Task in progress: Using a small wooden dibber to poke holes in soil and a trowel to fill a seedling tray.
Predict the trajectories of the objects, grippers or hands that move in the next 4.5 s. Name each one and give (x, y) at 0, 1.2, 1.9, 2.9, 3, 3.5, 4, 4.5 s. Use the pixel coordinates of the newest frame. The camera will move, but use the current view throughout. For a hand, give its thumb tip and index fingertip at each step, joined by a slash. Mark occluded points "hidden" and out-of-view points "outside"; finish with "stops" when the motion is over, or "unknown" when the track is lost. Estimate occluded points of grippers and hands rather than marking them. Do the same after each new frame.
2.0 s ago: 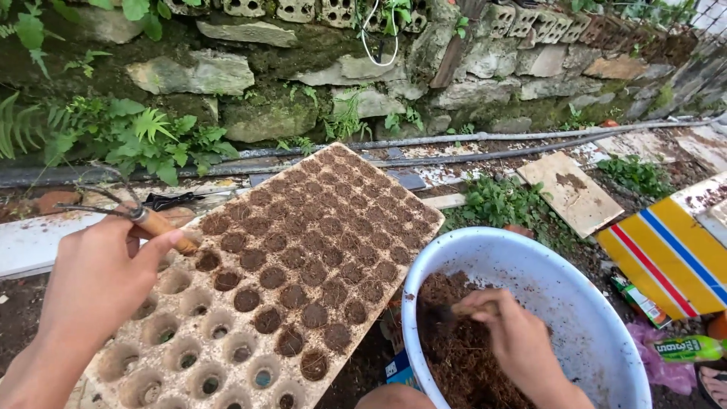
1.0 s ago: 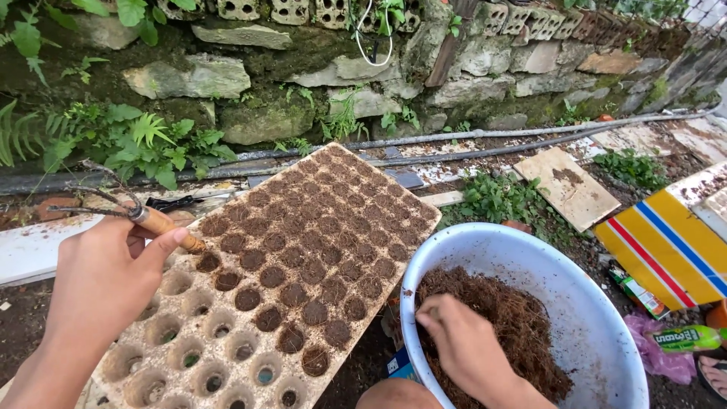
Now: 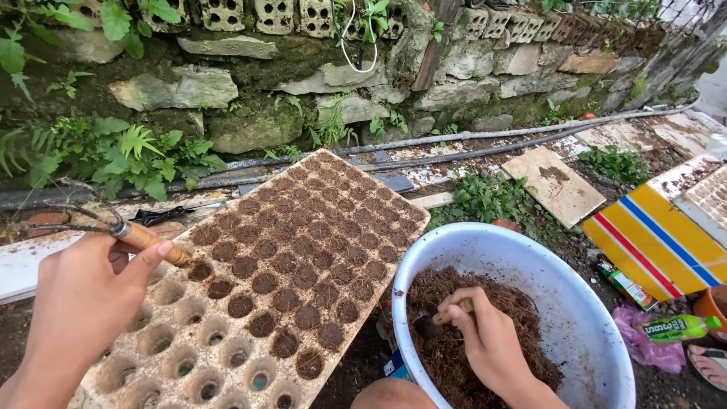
small three-pronged hand rake with wooden handle: (120, 229) (129, 231) (134, 227) (78, 217) (62, 217) (105, 229) (181, 229) (159, 228)
small trowel with wooden handle: (441, 318) (454, 283) (450, 307) (354, 218) (303, 204) (237, 228) (214, 227) (212, 228)
left hand: (164, 244)/(163, 264) (170, 245)/(159, 269) (173, 244)/(145, 272) (122, 218)/(134, 234) (112, 219)/(117, 241) (145, 237)/(150, 248) (204, 256)/(186, 257) (184, 246)/(168, 254)
right hand: (452, 307)/(448, 308) (465, 274)/(467, 271) (486, 281)/(474, 285) (394, 188)/(392, 197) (349, 174)/(333, 184) (257, 185)/(253, 189) (224, 190)/(219, 197) (223, 195)/(218, 199)

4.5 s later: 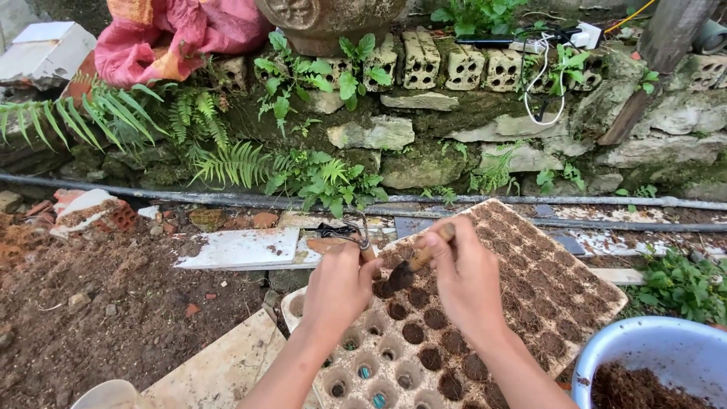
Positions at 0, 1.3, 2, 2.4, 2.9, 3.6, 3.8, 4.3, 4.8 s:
small three-pronged hand rake with wooden handle: (367, 250) (373, 252) (366, 249) (366, 248) (382, 257) stops
small trowel with wooden handle: (417, 262) (409, 268) (412, 269) (419, 262) (426, 259) (433, 260) stops
left hand: (382, 270)/(367, 272) (382, 272)/(376, 270) (378, 268)/(369, 269) (376, 269)/(371, 275) (384, 283)/(379, 274) (394, 285)/(376, 271) (390, 283)/(375, 274) stops
right hand: (432, 237)/(425, 239) (415, 248)/(412, 250) (421, 241)/(419, 250) (434, 233)/(430, 239) (443, 230)/(440, 236) (451, 229)/(446, 235) stops

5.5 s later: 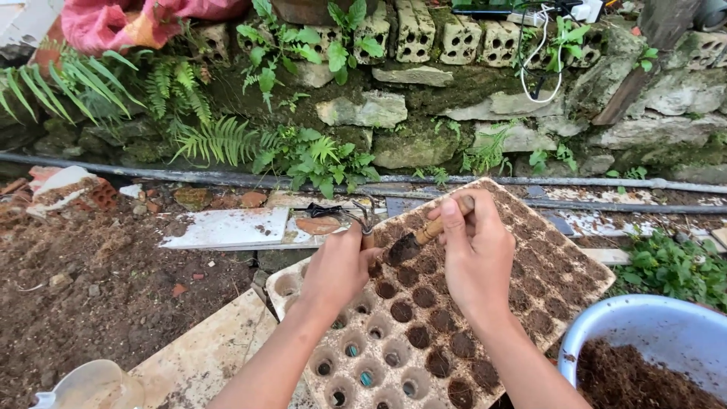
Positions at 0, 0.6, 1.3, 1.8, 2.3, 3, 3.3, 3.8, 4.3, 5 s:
small trowel with wooden handle: (421, 236) (413, 250) (416, 243) (425, 239) (427, 237) (429, 236) stops
left hand: (380, 259)/(362, 246) (374, 255)/(355, 237) (385, 261)/(371, 256) (384, 260)/(372, 253) (386, 260)/(371, 253) (380, 265)/(368, 260) (385, 264)/(371, 253) (383, 260)/(372, 242) (380, 258)/(366, 252) (380, 263)/(363, 256)
right hand: (451, 200)/(443, 208) (439, 212)/(430, 221) (445, 205)/(434, 213) (460, 201)/(449, 207) (464, 201)/(451, 208) (466, 200)/(454, 205) (465, 198)/(453, 205) stops

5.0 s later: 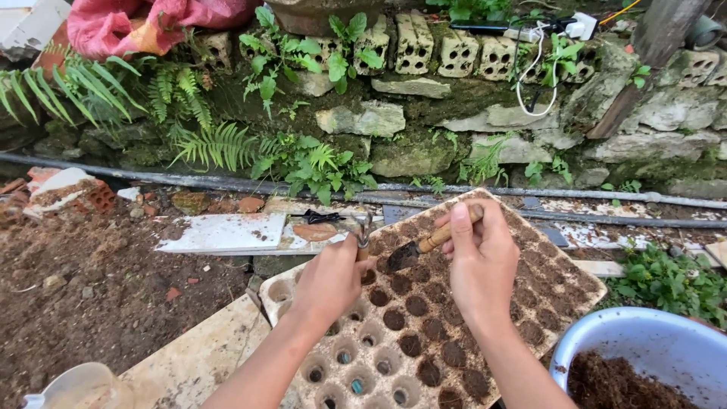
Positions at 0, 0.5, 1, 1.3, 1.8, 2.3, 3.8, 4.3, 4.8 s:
small three-pronged hand rake with wooden handle: (362, 244) (363, 242) (372, 246) (367, 239) (367, 241) (361, 239) (369, 242) (357, 248) (327, 238)
small trowel with wooden handle: (425, 244) (424, 245) (424, 246) (424, 245) (426, 243) (426, 244) (428, 247) (429, 244) (696, 397)
left hand: (373, 271)/(357, 264) (375, 271)/(363, 255) (377, 272)/(367, 267) (375, 264)/(363, 258) (371, 270)/(361, 258) (371, 269)/(358, 254) (382, 270)/(364, 260) (376, 267)/(356, 261) (350, 261)/(345, 273)
right hand: (463, 207)/(449, 213) (463, 207)/(451, 215) (465, 209)/(452, 216) (465, 206)/(451, 213) (466, 205)/(452, 212) (466, 206)/(452, 213) (470, 204)/(457, 212) (475, 204)/(464, 210) outside

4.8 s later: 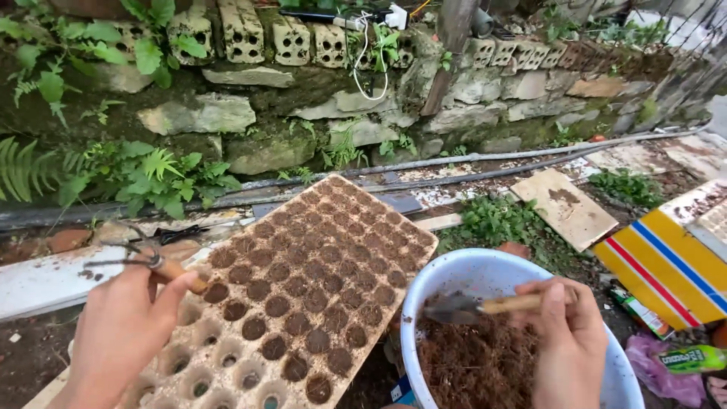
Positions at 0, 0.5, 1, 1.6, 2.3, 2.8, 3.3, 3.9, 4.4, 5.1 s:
small three-pronged hand rake with wooden handle: (154, 261) (166, 266) (178, 261) (177, 261) (187, 258) (159, 251) (115, 256) (148, 259) (174, 257) (139, 243)
small trowel with wooden handle: (486, 307) (453, 322) (476, 326) (465, 303) (471, 289) (452, 254) (261, 233) (220, 246) (234, 239) (238, 236)
left hand: (190, 279)/(188, 294) (201, 279)/(189, 299) (209, 275)/(199, 290) (210, 276)/(198, 295) (216, 274)/(193, 296) (193, 261)/(167, 272) (154, 260)/(132, 288) (180, 268)/(162, 287) (198, 270)/(191, 280) (174, 248)/(165, 262)
right hand: (556, 285)/(539, 292) (484, 338)/(461, 328) (473, 324)/(467, 326) (470, 292)/(471, 294) (512, 268)/(497, 274) (504, 231)/(490, 238) (307, 197)/(289, 209) (227, 227)/(223, 227) (251, 219)/(247, 217) (253, 218)/(249, 216)

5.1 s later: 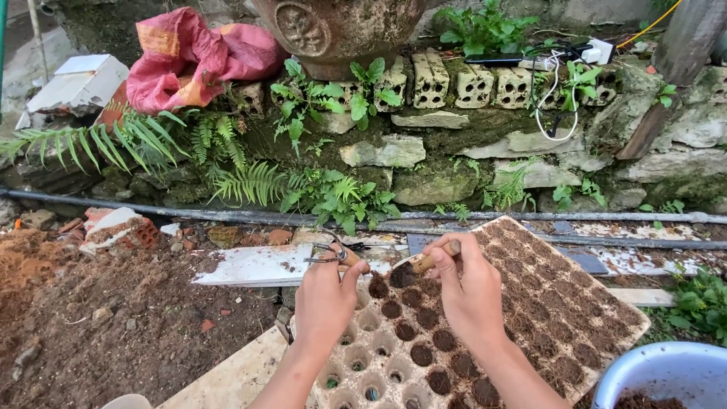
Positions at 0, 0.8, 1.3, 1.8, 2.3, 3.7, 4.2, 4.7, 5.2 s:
small three-pronged hand rake with wooden handle: (342, 254) (362, 256) (348, 253) (375, 264) (375, 262) (365, 252) (369, 265) stops
left hand: (366, 265)/(355, 275) (375, 272)/(370, 278) (369, 265)/(351, 277) (376, 285)/(370, 273) (377, 282)/(372, 279) (377, 268)/(362, 270) (376, 280)/(369, 281) (370, 280)/(368, 278) (375, 284)/(373, 280)
right hand: (435, 252)/(431, 250) (443, 247)/(438, 245) (428, 263)/(418, 257) (454, 246)/(445, 245) (457, 240)/(449, 241) (420, 269)/(417, 261) (427, 261)/(421, 254) (425, 256)/(423, 252) (438, 246)/(434, 244)

